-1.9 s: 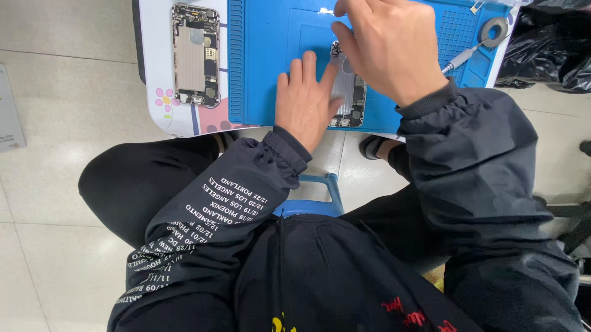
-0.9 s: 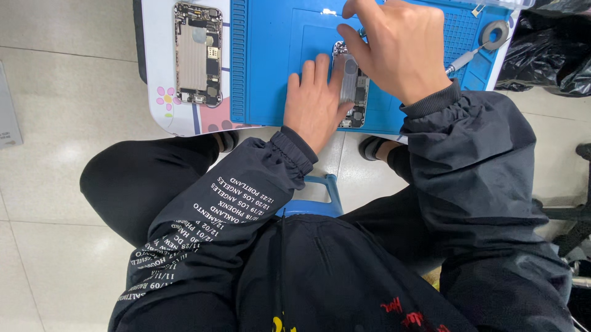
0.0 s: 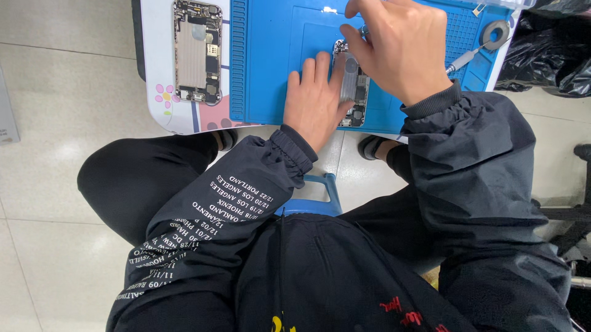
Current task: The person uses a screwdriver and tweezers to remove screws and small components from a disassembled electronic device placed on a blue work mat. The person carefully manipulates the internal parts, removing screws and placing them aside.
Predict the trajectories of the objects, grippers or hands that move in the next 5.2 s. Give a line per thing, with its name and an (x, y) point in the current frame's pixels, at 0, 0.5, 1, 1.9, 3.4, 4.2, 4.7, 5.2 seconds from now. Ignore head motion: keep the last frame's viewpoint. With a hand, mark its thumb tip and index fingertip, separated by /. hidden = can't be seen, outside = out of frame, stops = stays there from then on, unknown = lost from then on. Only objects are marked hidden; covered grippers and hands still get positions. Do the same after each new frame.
blue precision screwdriver: (364, 32) (364, 30) (369, 30) (361, 24) (374, 25) (374, 28) (363, 30) (369, 28)
left hand: (352, 101)/(338, 57) (351, 101)/(337, 56) (352, 101)/(336, 56) (350, 96)/(325, 54) (349, 84)/(315, 38) (345, 91)/(336, 52) stops
right hand: (343, 22)/(352, 11) (356, 27)/(355, 15) (349, 28)/(357, 17) (344, 30)/(351, 14) (359, 24)/(364, 12) (352, 22)/(363, 17) (352, 24)/(347, 12) (349, 14)/(362, 0)

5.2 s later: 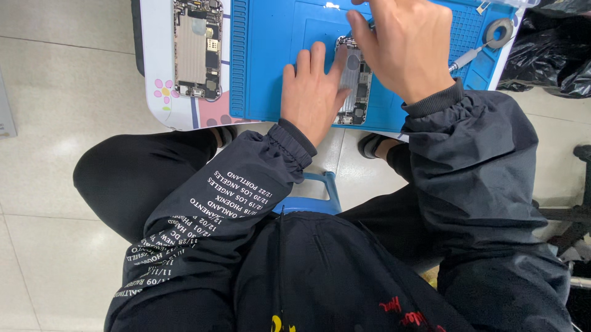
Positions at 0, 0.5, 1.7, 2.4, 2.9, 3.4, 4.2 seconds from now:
left hand: (347, 86)/(339, 47) (346, 87)/(339, 46) (347, 88)/(339, 46) (346, 89)/(335, 59) (347, 89)/(339, 48) stops
right hand: (351, 9)/outside (353, 10)/(352, 3) (347, 18)/(357, 7) (354, 19)/(360, 4) (358, 16)/(363, 4) (354, 17)/(362, 8) (363, 20)/(363, 5)

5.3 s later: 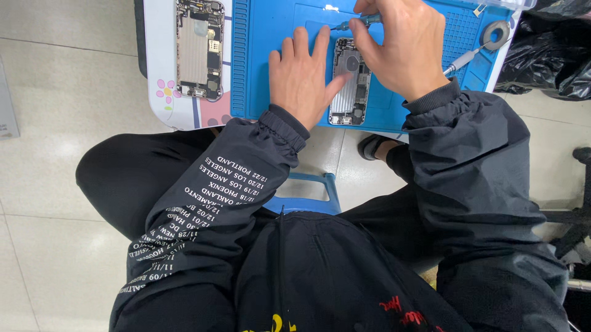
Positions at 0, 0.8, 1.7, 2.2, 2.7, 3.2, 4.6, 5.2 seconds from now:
blue precision screwdriver: (368, 20) (387, 17) (373, 26) (366, 28) (368, 28) stops
left hand: (349, 74)/(322, 27) (349, 75)/(316, 26) (347, 92)/(337, 50) stops
right hand: (352, 21)/(360, 5) (373, 10)/(376, 4) (355, 12)/(359, 11) (360, 17)/(351, 2) (359, 30)/(357, 9) (351, 19)/(356, 8) (361, 23)/(359, 8) (358, 22)/(360, 14)

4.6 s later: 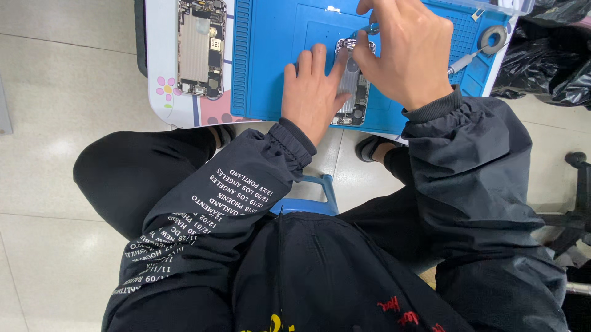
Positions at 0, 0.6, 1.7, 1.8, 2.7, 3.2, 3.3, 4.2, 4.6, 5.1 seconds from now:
left hand: (347, 93)/(341, 50) (347, 93)/(340, 51) (348, 92)/(340, 51) (348, 93)/(340, 50) (348, 92)/(339, 51) (347, 92)/(338, 52) (348, 92)/(340, 51) (349, 70)/(319, 32) (351, 69)/(329, 26) (350, 69)/(329, 27)

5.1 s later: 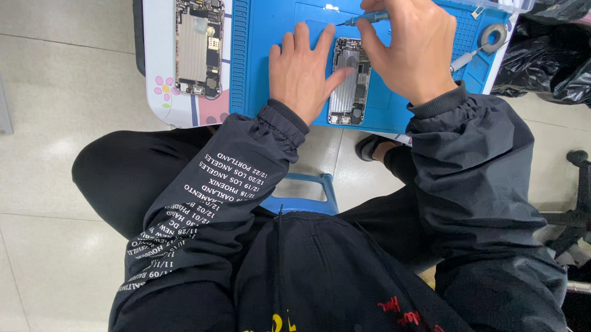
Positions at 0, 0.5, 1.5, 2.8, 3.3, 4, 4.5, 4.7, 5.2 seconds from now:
blue precision screwdriver: (375, 17) (409, 5) (480, 81) (475, 80) stops
curved metal tweezers: hidden (413, 70) (413, 70) (415, 23) (421, 26) (391, 40) stops
left hand: (349, 67)/(327, 25) (349, 65)/(322, 21) (339, 101)/(331, 52) (344, 98)/(331, 46) stops
right hand: (361, 17)/outside outside (476, 77)/(494, 66) (409, 34)/(400, 35) (409, 34)/(411, 38) (367, 43)/(364, 40) (365, 41)/(363, 36) (365, 43)/(366, 32) (368, 44)/(366, 43)

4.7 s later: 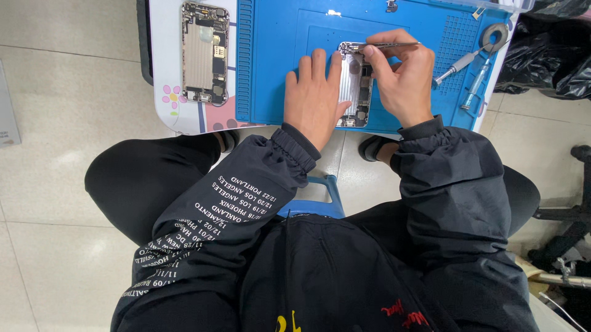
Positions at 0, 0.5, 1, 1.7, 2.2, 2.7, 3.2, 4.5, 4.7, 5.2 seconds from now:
curved metal tweezers: (389, 45) (392, 46) (376, 58) (376, 60) (393, 52) (389, 52) (391, 49) (382, 5) stops
small metal phone bracket: (352, 47) (352, 47) (352, 47) (352, 47) (352, 47) (352, 47) (351, 48) outside stops
right hand: (367, 50)/(368, 40) (370, 51)/(368, 50) (357, 49)/(363, 55) (360, 47)/(367, 58) (369, 47)/(374, 44) (366, 46)/(368, 44) (370, 47)/(371, 42) (368, 6)/outside (369, 2)/outside (372, 2)/outside

